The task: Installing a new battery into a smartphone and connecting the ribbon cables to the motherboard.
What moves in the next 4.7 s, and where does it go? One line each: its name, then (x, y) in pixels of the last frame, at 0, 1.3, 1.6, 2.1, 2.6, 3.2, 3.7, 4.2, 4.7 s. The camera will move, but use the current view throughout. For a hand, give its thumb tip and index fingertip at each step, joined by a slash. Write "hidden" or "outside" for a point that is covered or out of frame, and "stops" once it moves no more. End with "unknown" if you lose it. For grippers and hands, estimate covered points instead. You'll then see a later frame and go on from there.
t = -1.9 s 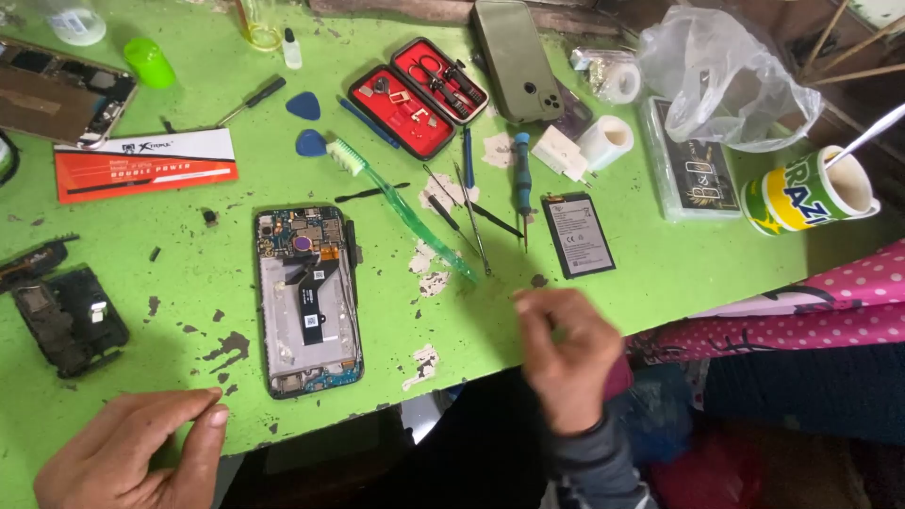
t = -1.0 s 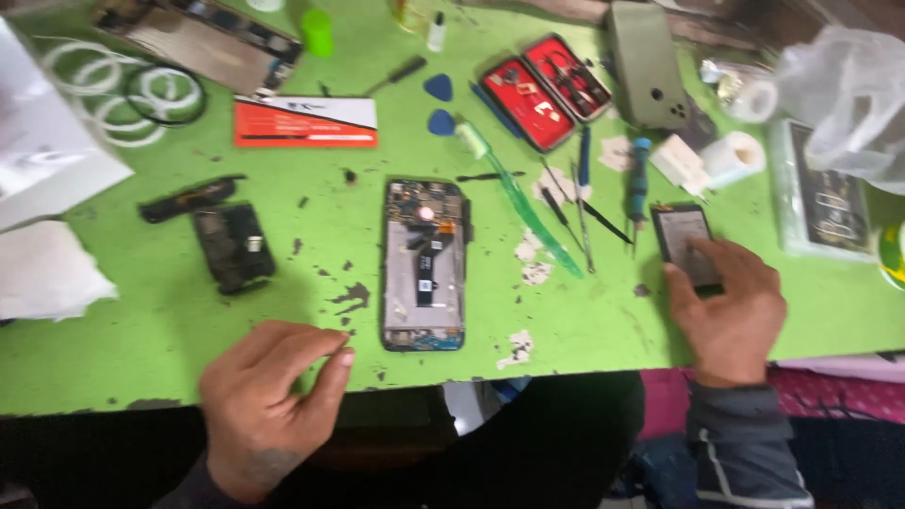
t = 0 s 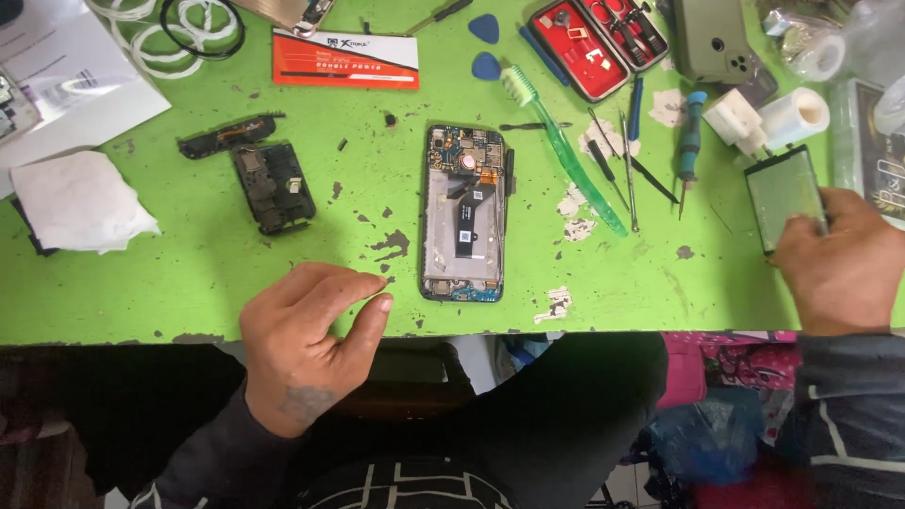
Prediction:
flat phone battery with silver back: (786, 199) (398, 280) (333, 227) (330, 224) (337, 222) (332, 216) (343, 224) (333, 247) (338, 236)
left hand: (384, 295)/(382, 287) (395, 272)/(398, 233) (303, 203)/(322, 187) (280, 196)/(312, 178) (294, 200)/(321, 234) (283, 195)/(309, 150) (292, 205)/(331, 184) (289, 224)/(314, 222) (293, 222)/(319, 218)
right hand: (802, 212)/(811, 193) (508, 330)/(483, 289) (688, 211)/(663, 239) (728, 173)/(686, 189) (678, 178)/(681, 163) (592, 229)/(572, 234) (594, 158)/(601, 141) (647, 132)/(643, 123) (582, 148)/(593, 127)

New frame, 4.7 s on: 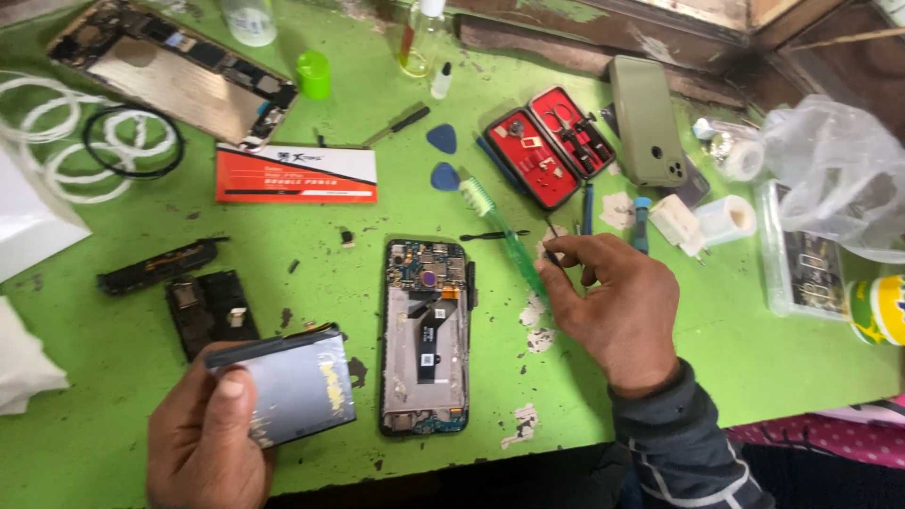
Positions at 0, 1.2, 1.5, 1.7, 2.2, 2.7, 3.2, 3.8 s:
flat phone battery with silver back: (286, 386) (326, 382) (317, 390) (310, 395) (278, 457) (225, 407) (216, 424) (229, 423)
left hand: (231, 382)/(264, 361) (290, 357)/(308, 362) (277, 371)/(300, 372) (266, 380)/(293, 381) (253, 442)/(288, 375) (126, 408)/(236, 334) (96, 438)/(237, 346) (107, 435)/(243, 339)
right hand: (541, 266)/(550, 244) (542, 261)/(554, 248) (569, 304)/(559, 297) (401, 476)/(409, 414) outside (531, 287)/(529, 260) (533, 292)/(533, 271) (533, 303)/(536, 278)

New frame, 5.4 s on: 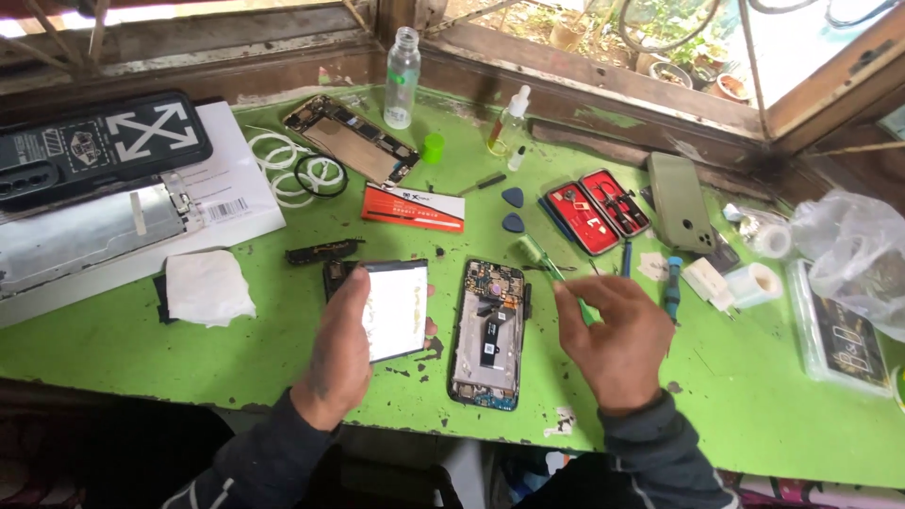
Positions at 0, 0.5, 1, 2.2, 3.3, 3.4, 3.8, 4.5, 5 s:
flat phone battery with silver back: (390, 310) (403, 288) (419, 291) (423, 278) (419, 290) stops
small black-handled screwdriver: (484, 184) (484, 184) (484, 184) hidden (568, 349) (598, 326) (650, 262) (650, 234) (632, 215)
left hand: (364, 275)/(414, 272) (408, 278)/(416, 269) (430, 289)/(428, 224) (425, 288)/(427, 258) (518, 336)/(513, 352) (556, 324)/(544, 344) (609, 275)/(612, 279) (580, 241)/(578, 239) (576, 232)/(567, 229)
right hand: (557, 287)/(557, 290) (536, 208)/(540, 200) (530, 204)/(518, 190) (460, 191)/(474, 184) (556, 350)/(541, 336) (602, 329)/(596, 308) (658, 261)/(650, 253) (652, 236)/(652, 228) (629, 223)/(629, 213)

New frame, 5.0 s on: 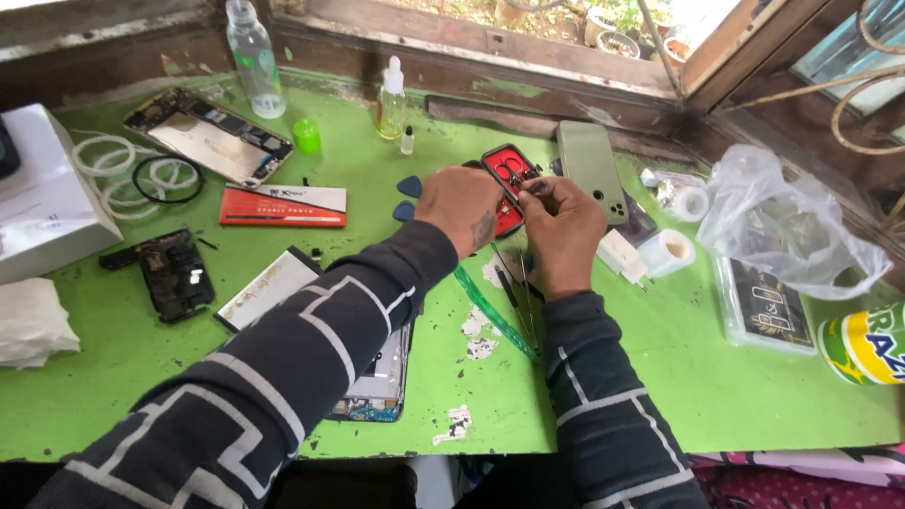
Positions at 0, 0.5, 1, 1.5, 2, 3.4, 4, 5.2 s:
small black-handled screwdriver: (529, 185) (533, 184) (506, 267) (446, 367) (435, 361) (432, 393) (430, 400) (419, 399)
left hand: (488, 209)/(479, 207) (492, 210)/(490, 212) (452, 285)/(448, 297) (387, 385)/(384, 386) (384, 384)/(380, 380) (396, 397)/(387, 401) (397, 399)/(396, 401) (401, 398)/(398, 400)
right hand: (526, 194)/(524, 184) (534, 184)/(535, 176) (519, 262)/(515, 261) (457, 368)/(463, 359) (440, 360)/(448, 333) (437, 388)/(436, 374) (418, 394)/(427, 387) (409, 399)/(417, 386)

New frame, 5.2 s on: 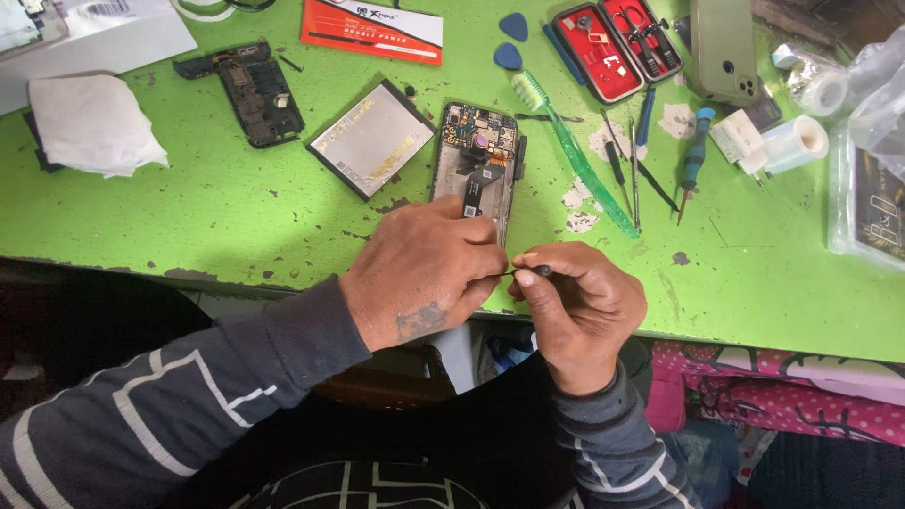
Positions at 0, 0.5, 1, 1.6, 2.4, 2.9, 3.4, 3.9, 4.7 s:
small black-handled screwdriver: (532, 271) (525, 270) (530, 273) (525, 270) (531, 271) (526, 265) (521, 269) (523, 263) (611, 208)
left hand: (494, 273)/(490, 275) (498, 276)/(499, 270) (493, 273)/(486, 277) (493, 277)/(482, 281) (496, 274)/(481, 282) (497, 273)/(481, 278) (494, 278)/(493, 274) (496, 274)/(492, 268) (520, 181)/(517, 189)
right hand: (520, 271)/(531, 258) (524, 270)/(524, 258) (514, 270)/(532, 269) (522, 273)/(523, 261) (522, 269)/(528, 261) (522, 269)/(521, 257) (530, 272)/(517, 250) (522, 263)/(522, 255) (645, 197)/(643, 185)

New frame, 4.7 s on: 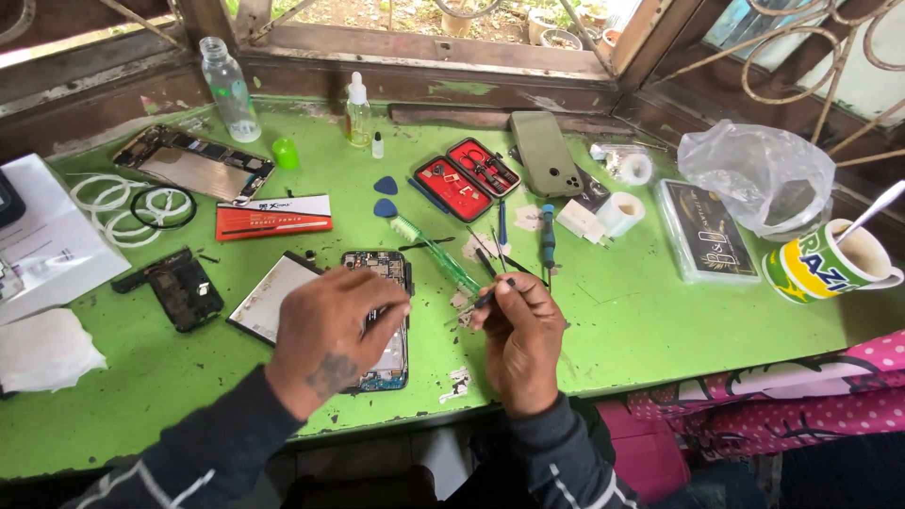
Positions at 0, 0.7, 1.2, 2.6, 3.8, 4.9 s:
small black-handled screwdriver: (484, 300) (515, 178) (499, 180) (422, 340) (431, 332) (408, 344)
left hand: (400, 301)/(402, 306) (456, 208)/(457, 205) (459, 200)/(457, 198) (371, 353)/(374, 349) (384, 348)/(391, 352) (395, 369)/(391, 361)
right hand: (505, 285)/(500, 276) (525, 170)/(524, 166) (503, 173)/(501, 172) (440, 337)/(438, 326) (446, 329)/(449, 311) (398, 347)/(398, 342)

